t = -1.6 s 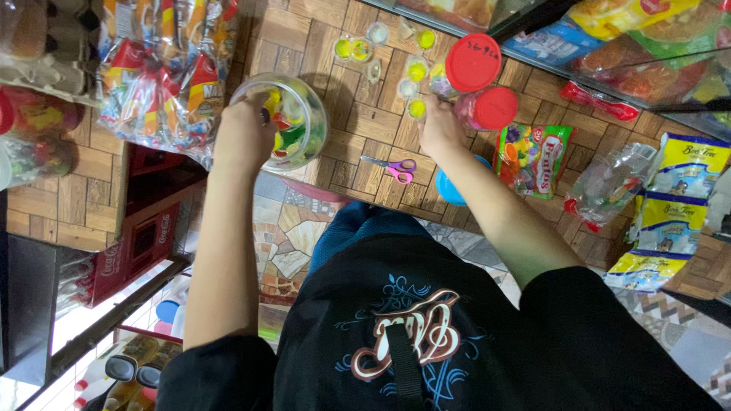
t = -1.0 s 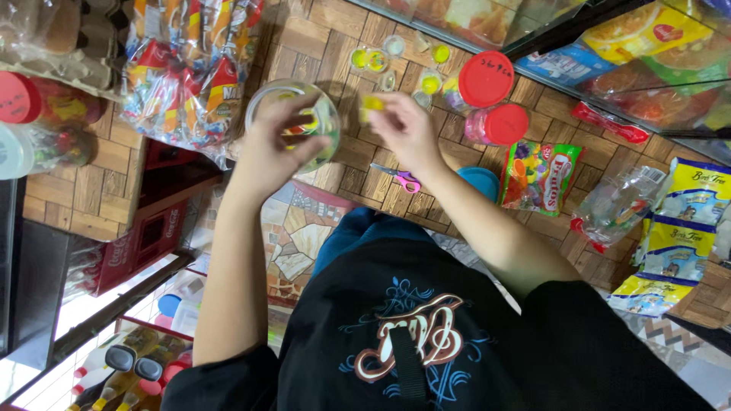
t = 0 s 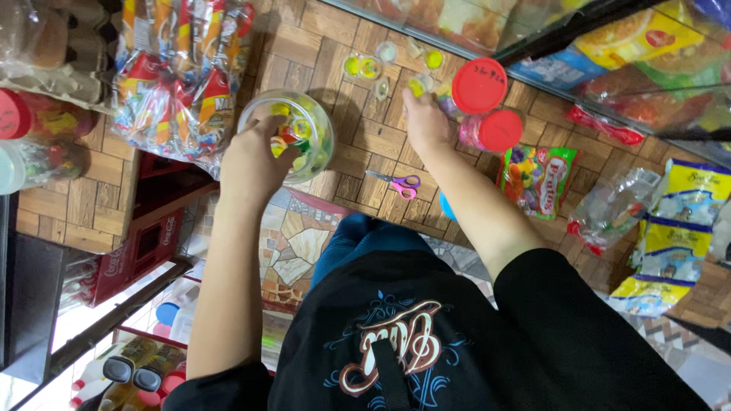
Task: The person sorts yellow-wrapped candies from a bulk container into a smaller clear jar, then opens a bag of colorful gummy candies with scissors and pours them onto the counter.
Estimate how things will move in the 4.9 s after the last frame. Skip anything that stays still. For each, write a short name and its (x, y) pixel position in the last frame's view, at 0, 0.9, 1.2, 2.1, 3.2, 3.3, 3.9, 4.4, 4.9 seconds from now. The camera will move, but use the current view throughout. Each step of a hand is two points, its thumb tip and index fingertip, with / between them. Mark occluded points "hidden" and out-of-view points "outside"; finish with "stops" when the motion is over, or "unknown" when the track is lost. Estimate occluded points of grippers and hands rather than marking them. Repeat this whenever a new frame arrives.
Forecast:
yellow jelly cup: (417, 87) (403, 86) (405, 77) hidden hidden hidden hidden hidden hidden
clear jelly cup: (383, 89) (383, 89) (383, 89) (383, 89) (383, 89) (383, 89) (383, 89) (370, 78) hidden
clear jelly cup: hidden (425, 79) (425, 79) (425, 79) (284, 124) (286, 127) hidden hidden hidden
left hand: (294, 153)/(282, 121) (297, 135)/(288, 95) (290, 137)/(278, 105) (290, 141)/(281, 121) (300, 137)/(300, 108) (295, 142)/(287, 125) (297, 136)/(287, 120) (271, 129)/(261, 116) (291, 122)/(287, 118)
right hand: (407, 109)/(405, 99) (396, 100)/(404, 84) (409, 95)/(413, 71) (374, 97)/(378, 78) (307, 132)/(310, 113) (311, 119)/(311, 111) (406, 51)/(399, 41) (357, 89)/(372, 78) (327, 89)/(334, 85)

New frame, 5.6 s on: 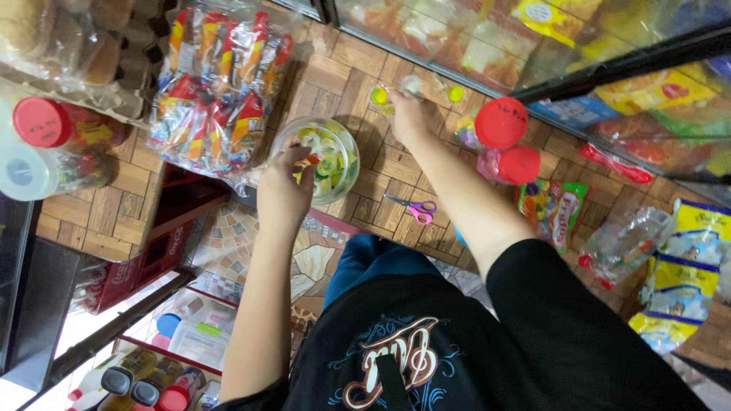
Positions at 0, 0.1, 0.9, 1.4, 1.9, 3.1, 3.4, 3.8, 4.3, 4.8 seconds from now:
yellow jelly cup: (456, 94) (456, 94) (456, 94) (456, 94) (456, 94) (456, 94) (456, 94) (443, 82) (397, 102) hidden
white jelly cup: (411, 85) (411, 85) (411, 85) (411, 94) (332, 119) hidden hidden hidden hidden hidden
clear jelly cup: (437, 83) (437, 83) (437, 83) hidden hidden (340, 125) hidden hidden hidden hidden
left hand: (311, 169)/(306, 152) (307, 166)/(304, 152) (317, 170)/(317, 142) (329, 179)/(324, 164) (309, 143)/(299, 104) (316, 151)/(306, 122) (328, 169)/(325, 157) (316, 170)/(313, 154) (306, 165)/(303, 155) (322, 162)/(305, 136)
right hand: (394, 109)/(389, 100) (395, 106)/(393, 103) (399, 116)/(401, 97) (420, 100)/(413, 90) (345, 133)/(342, 104) (360, 127)/(358, 121) (390, 122)/(390, 107) (431, 91)/(455, 68) (399, 111)/(398, 97) (363, 122)/(370, 95)

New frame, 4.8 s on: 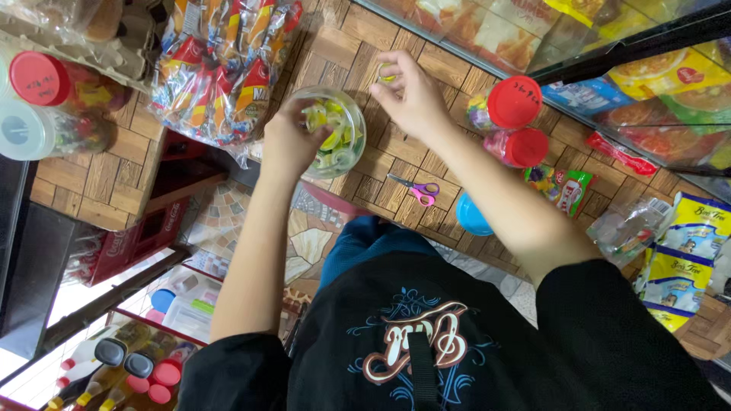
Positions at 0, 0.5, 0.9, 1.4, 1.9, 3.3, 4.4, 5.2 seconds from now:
large clear jar of jelly cups: (326, 131) (326, 131) (326, 131) (326, 131) (326, 131) (326, 131) (356, 147) (357, 148)
blue jar lid: (475, 213) (475, 213) (475, 213) (475, 213) (475, 213) (354, 145) (360, 131) (360, 138)
yellow jelly cup: (388, 74) (376, 69) (339, 96) hidden hidden hidden hidden hidden
left hand: (329, 131)/(311, 102) (279, 159)/(261, 138) (320, 153)/(293, 105) (299, 148)/(302, 142) (275, 148)/(273, 133) (303, 151)/(305, 146) (383, 176)/(333, 99) (390, 165)/(346, 94)
right hand: (373, 90)/(382, 62) (386, 74)/(375, 64) (359, 96)/(357, 82) (381, 115)/(374, 112) (393, 171)/(400, 156) (369, 200)/(343, 121) (363, 192)/(388, 114) (363, 190)/(383, 116)

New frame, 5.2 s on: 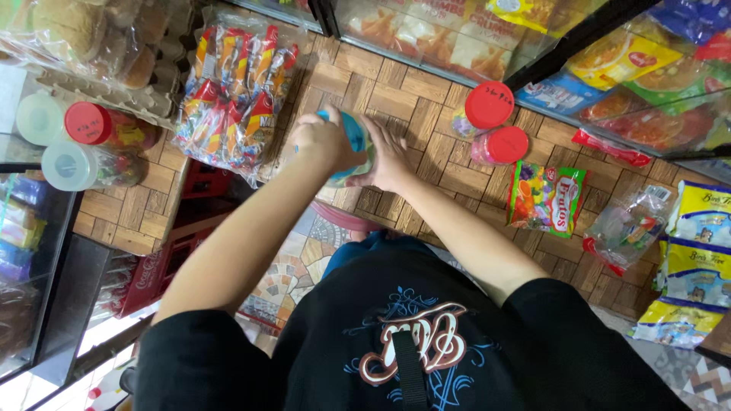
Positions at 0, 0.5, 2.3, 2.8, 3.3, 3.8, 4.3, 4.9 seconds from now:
large clear jar of jelly cups: (343, 154) (343, 148) outside outside outside outside stops
blue jar lid: (340, 140) (338, 131) outside outside outside outside stops
white-lidded jar of mixed candies: (91, 167) (91, 167) (91, 167) (91, 167) (91, 167) (91, 167) (66, 144) (73, 149)
left hand: (367, 162)/(323, 100) (364, 167)/(326, 97) outside outside outside outside (74, 155)/outside (93, 155)/(16, 139)
right hand: (348, 190)/(361, 120) (359, 184)/(366, 111) outside outside outside outside (103, 102)/(97, 64) (193, 127)/(197, 94)

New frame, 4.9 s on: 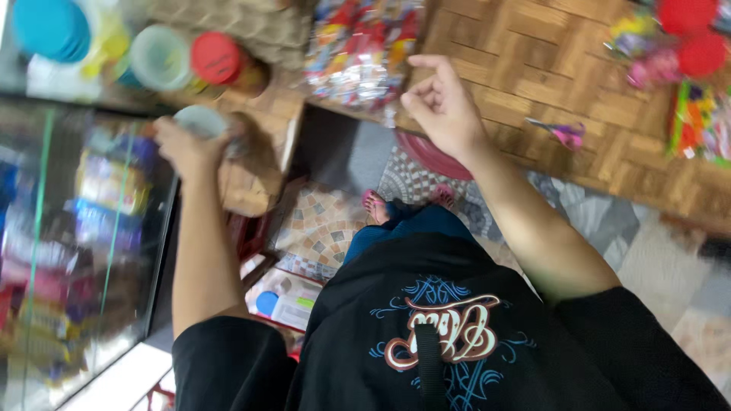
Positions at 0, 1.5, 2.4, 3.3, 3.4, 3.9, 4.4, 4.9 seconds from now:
small clear jar: (634, 33) (677, 62) (523, 88) (541, 96) (543, 95) (569, 78) (576, 58) (517, 62)
red lid with handwriting: (686, 13) (677, 22) (486, 84) (439, 113) (443, 110) (445, 111) (433, 109) (414, 128)
red-lidded jar of pink candies: (676, 63) (693, 78) (659, 90) stops
white-lidded jar of mixed candies: (207, 130) (192, 139) stops
bunch of multicolored wrapped candies: (630, 34) (661, 72) (512, 91) (537, 119) (535, 119) (553, 76) (563, 57) (599, 58)
left hand: (233, 136)/(169, 121) (584, 45)/(565, 6) (408, 58)/(407, 117) (442, 122)/(408, 102) (439, 128)/(417, 99) (444, 133)/(425, 94) (435, 131)/(413, 92) (415, 138)/(400, 108)
right hand: (404, 98)/(411, 62) (630, 94)/(696, 44) (479, 123)/(492, 52) (509, 115)/(539, 74) (516, 105)/(537, 84) (570, 58)/(533, 80) (606, 35)/(549, 51) (526, 41)/(503, 58)

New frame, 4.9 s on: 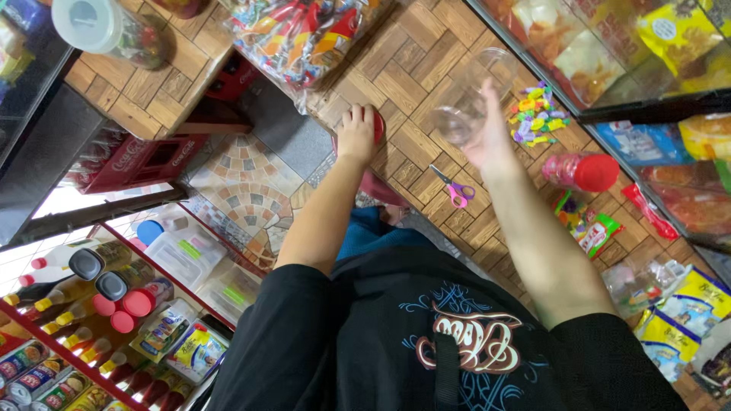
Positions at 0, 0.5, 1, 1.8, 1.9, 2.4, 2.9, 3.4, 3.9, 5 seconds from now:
small clear jar: (471, 100) (404, 68) (402, 61) (420, 71) stops
red lid with handwriting: (370, 128) (391, 133) stops
translucent plastic tub: hidden hidden outside outside outside (437, 167) (462, 208) (480, 210) (486, 173) (502, 125)
translucent round tub lid: hidden hidden outside outside outside (418, 155) (443, 195) (461, 193) (423, 142) (424, 110)
bunch of yellow-wrapped candies: hidden hidden hidden outside outside (425, 166) (458, 211) (473, 211) (482, 182) (463, 103)
left hand: (371, 139)/(366, 104) (296, 87)/(290, 65) outside outside (147, 18)/outside (392, 205)/(435, 143) (460, 177)/(425, 157) (458, 219)/(466, 154) (420, 167)/(407, 124) (422, 151)/(421, 127)
right hand: (492, 86)/(471, 94) (384, 94)/(432, 55) (382, 91)/(434, 54) (431, 68)/(455, 54) (405, 63)/(420, 39) (410, 216)/(456, 122) (447, 236)/(495, 189) (461, 236)/(511, 196) (469, 208)/(513, 161) (510, 148)/(522, 104)

